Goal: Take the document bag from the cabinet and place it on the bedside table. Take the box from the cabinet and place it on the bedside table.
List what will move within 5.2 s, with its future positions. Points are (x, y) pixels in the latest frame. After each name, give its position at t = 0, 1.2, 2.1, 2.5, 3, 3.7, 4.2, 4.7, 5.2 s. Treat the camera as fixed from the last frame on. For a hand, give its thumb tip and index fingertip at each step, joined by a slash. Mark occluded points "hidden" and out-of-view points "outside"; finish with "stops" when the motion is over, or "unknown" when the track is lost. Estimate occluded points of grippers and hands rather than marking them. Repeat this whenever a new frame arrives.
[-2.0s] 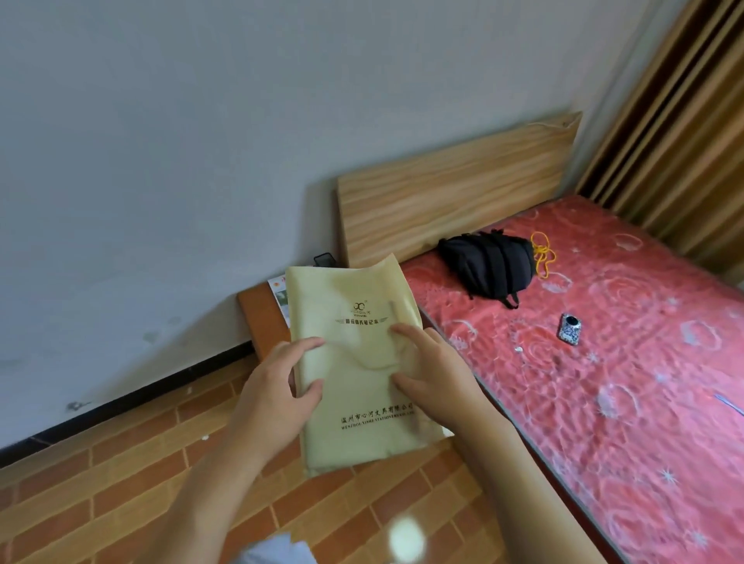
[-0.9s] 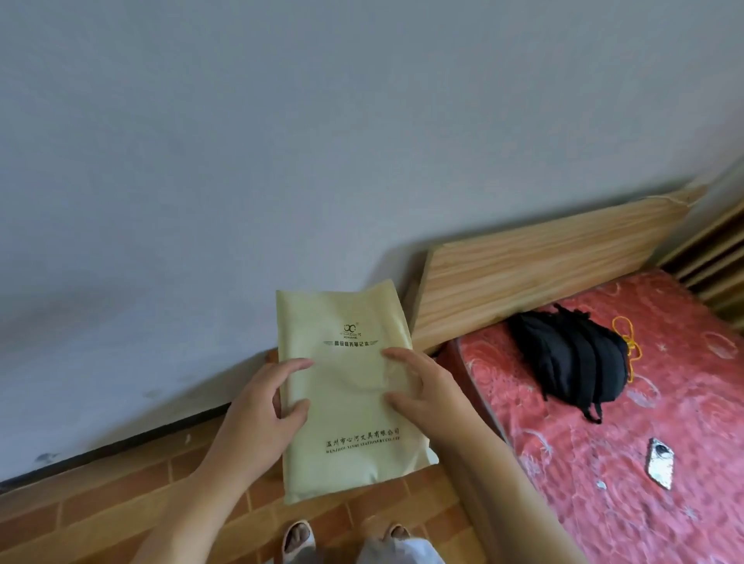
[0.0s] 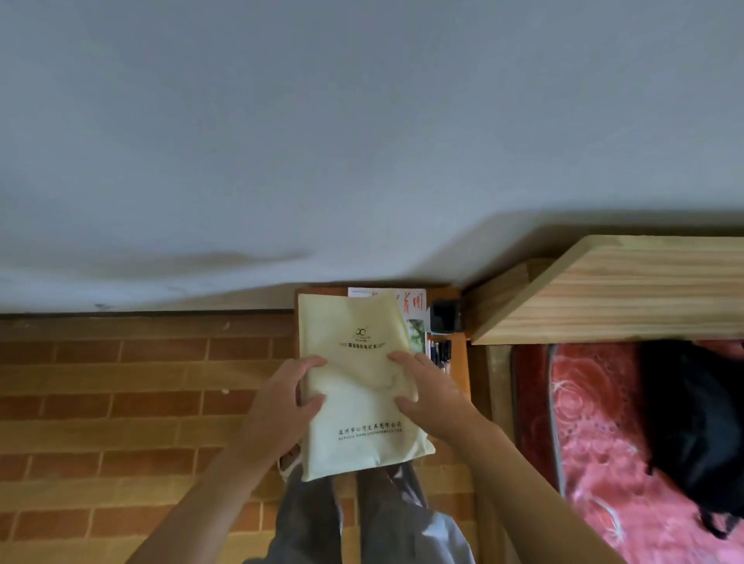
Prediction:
pale yellow document bag: (362, 384) (388, 349) (387, 349) (387, 344) (389, 342) (389, 342) (389, 342) hidden hidden
left hand: (323, 396)/(327, 364) (355, 364)/(357, 338) (366, 410)/(372, 368) (364, 402)/(373, 366) (359, 387)/(350, 354) outside unknown
right hand: (396, 396)/(390, 351) (415, 371)/(418, 339) (409, 400)/(418, 354) (405, 393)/(416, 350) (403, 388)/(409, 344) (187, 504)/(160, 426) outside unknown

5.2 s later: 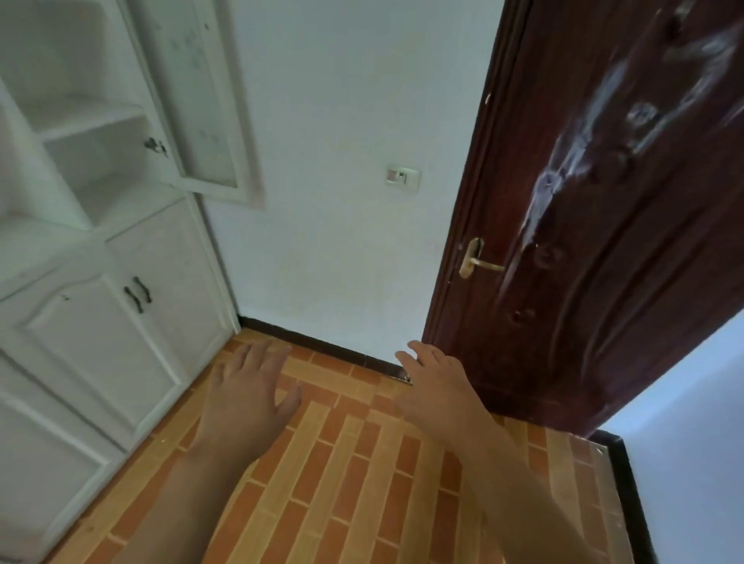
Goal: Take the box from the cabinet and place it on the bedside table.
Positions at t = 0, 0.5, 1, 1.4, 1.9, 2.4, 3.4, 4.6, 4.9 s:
left hand: (299, 383)/(286, 353) (180, 300)/(169, 286) (76, 223)/(68, 207) (76, 181)/(69, 172) (113, 134)/(103, 127) (66, 68)/(53, 56) outside outside outside
right hand: (396, 388)/(396, 350) (280, 290)/(283, 264) (184, 226)/(193, 204) (180, 186)/(186, 166) (191, 137)/(190, 122) (135, 70)/(125, 49) outside outside outside

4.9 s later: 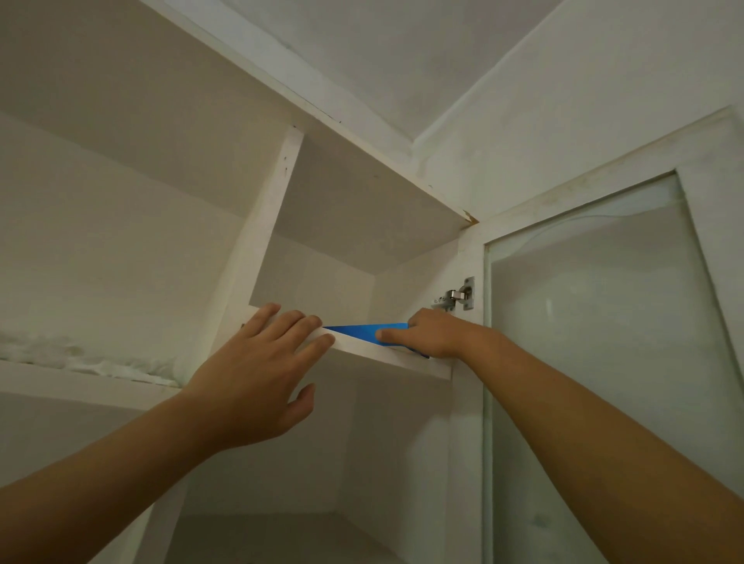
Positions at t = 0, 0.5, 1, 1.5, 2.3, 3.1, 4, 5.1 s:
blue and white Anker box: (374, 334) (398, 335) (428, 375) outside hidden hidden hidden hidden
left hand: (311, 388)/(320, 344) (311, 390)/(318, 347) (313, 405)/(319, 363) outside unknown
right hand: (377, 332)/(416, 342) (411, 354)/(447, 351) (447, 429)/(480, 399) outside unknown

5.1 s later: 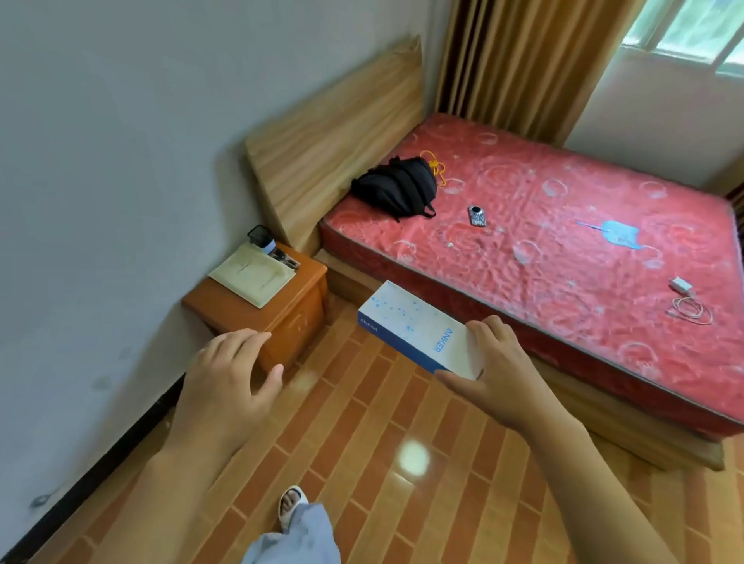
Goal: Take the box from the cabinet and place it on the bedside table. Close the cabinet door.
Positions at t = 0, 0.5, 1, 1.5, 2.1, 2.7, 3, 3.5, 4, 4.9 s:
blue and white Anker box: (421, 331) (302, 257) (296, 206) (268, 209) (250, 246) (252, 272) (255, 274) (255, 274) (255, 274) hidden
left hand: (277, 365)/(268, 341) (169, 272)/(166, 261) (211, 203)/(204, 200) (206, 205)/(202, 201) (198, 242)/(202, 241) (206, 262)/(210, 262) (204, 255)/(207, 255) (204, 230)/(206, 228) (212, 205)/(222, 202) (294, 250)/(321, 247)
right hand: (437, 371)/(461, 337) (298, 273)/(324, 251) (298, 205)/(314, 197) (267, 199)/(283, 197) (241, 244)/(263, 237) (246, 271)/(267, 262) (252, 267)/(270, 254) (253, 244)/(272, 235) (257, 223)/(280, 216) (316, 336)/(361, 344)

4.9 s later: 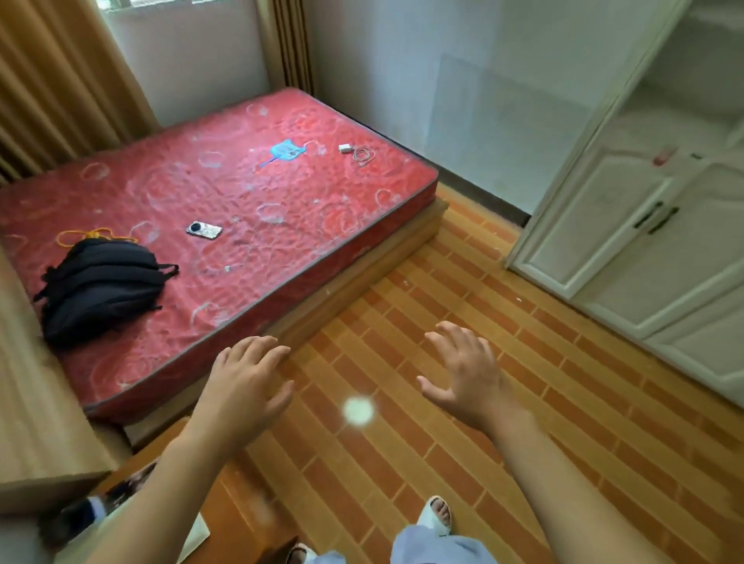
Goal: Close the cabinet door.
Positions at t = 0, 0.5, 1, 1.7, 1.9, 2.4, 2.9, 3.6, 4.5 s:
white glass cabinet door with stickers: (634, 70) (634, 70) (634, 70) (634, 70) (634, 70) (634, 70) (634, 70) outside outside
left hand: (292, 383)/(286, 355) (507, 316)/(499, 289) (655, 271)/(649, 246) (607, 99)/(605, 86) (617, 63)/(614, 53) outside outside outside outside
right hand: (418, 376)/(429, 337) (644, 365)/(648, 337) outside outside outside outside outside outside outside

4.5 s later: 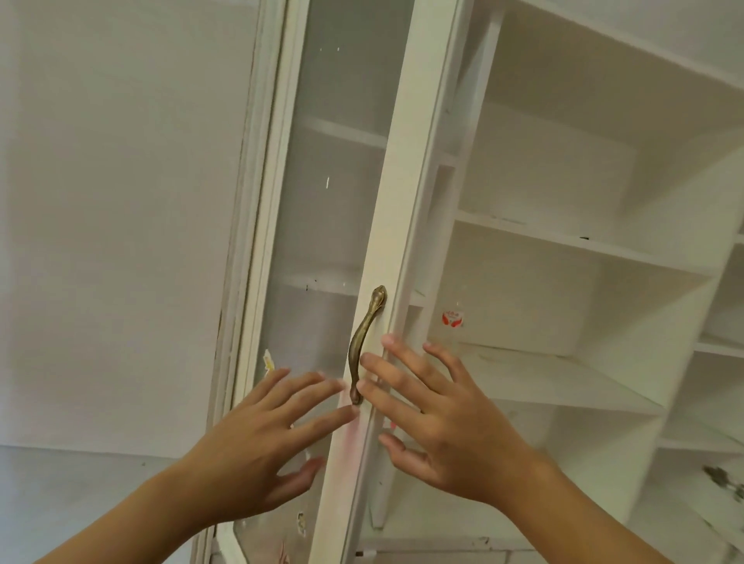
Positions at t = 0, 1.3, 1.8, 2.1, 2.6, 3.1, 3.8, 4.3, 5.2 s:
white glass cabinet door with stickers: (335, 285) (352, 279) (343, 283) (342, 288) (348, 295) (348, 295) (348, 295) hidden hidden
left hand: (324, 460)/(351, 410) (378, 382)/(389, 359) (370, 371)/(380, 350) (371, 366)/(379, 348) (376, 369)/(381, 351) (404, 416)/(412, 392) (605, 506)/(606, 478) outside outside
right hand: (384, 425)/(367, 376) (441, 367)/(429, 335) (427, 355)/(419, 328) (423, 351)/(417, 327) (425, 357)/(418, 327) (453, 416)/(448, 379) outside/(705, 516) outside outside

